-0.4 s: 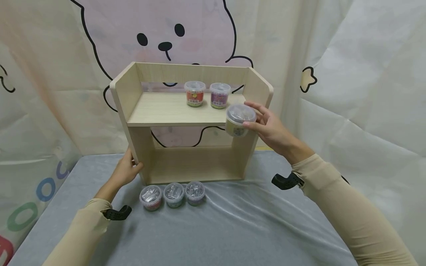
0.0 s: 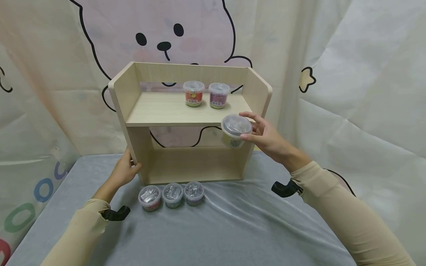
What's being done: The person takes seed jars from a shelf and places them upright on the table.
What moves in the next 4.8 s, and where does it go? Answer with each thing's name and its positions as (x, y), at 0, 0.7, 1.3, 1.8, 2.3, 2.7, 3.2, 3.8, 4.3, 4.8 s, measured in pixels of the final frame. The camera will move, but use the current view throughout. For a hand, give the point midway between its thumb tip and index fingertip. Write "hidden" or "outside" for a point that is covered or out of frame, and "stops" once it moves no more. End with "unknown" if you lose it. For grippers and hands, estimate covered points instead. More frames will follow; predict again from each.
wide seed jar with yellow label: (236, 131) (230, 149) (225, 161) (223, 169) (220, 176) (219, 183) (216, 190) stops
right hand: (243, 126) (237, 144) (231, 158) (228, 166) (226, 173) (224, 181) (222, 187) (221, 189) (226, 174) (223, 164)

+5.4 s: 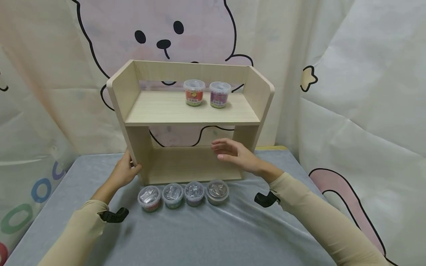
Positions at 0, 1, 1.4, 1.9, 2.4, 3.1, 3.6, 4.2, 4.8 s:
seed jar with red label: (194, 92) (194, 92) (194, 92) (194, 92) (194, 93) (191, 94) (189, 96) (187, 101) (194, 106)
right hand: (218, 151) (216, 105) (211, 94) (204, 84) (200, 80) (196, 84) (193, 88) (192, 92) (202, 96)

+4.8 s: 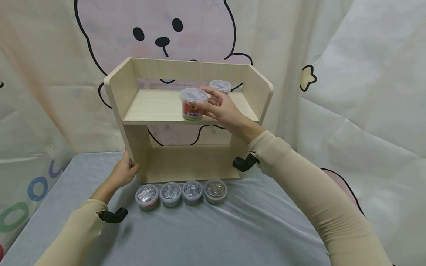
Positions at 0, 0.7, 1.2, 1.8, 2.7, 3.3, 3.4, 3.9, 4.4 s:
seed jar with red label: (193, 104) (210, 114) (219, 128) (226, 142) (233, 160) (235, 173) (235, 175) (238, 184) (236, 189)
right hand: (201, 94) (218, 106) (226, 121) (234, 137) (240, 157) (241, 171) (241, 173) (244, 183) (242, 189)

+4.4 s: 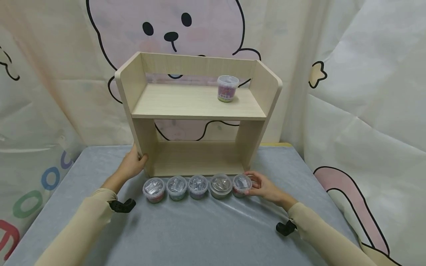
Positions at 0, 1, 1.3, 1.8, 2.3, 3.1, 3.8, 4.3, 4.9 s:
seed jar with purple label: (227, 89) (227, 89) (227, 89) (227, 89) (227, 89) (225, 91) (227, 92) (232, 106) (244, 124)
right hand: (247, 185) (250, 154) (247, 133) (243, 92) (236, 83) (231, 83) (233, 84) (239, 97) (252, 118)

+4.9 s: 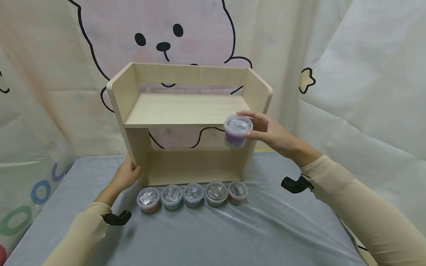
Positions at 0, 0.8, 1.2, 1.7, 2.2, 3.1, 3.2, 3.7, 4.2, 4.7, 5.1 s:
seed jar with purple label: (237, 131) (254, 154) (256, 163) (259, 171) (261, 178) (257, 189) stops
right hand: (245, 124) (260, 150) (262, 159) (265, 168) (268, 176) (263, 186) (263, 187) (263, 187) (263, 187) (265, 174) (263, 169)

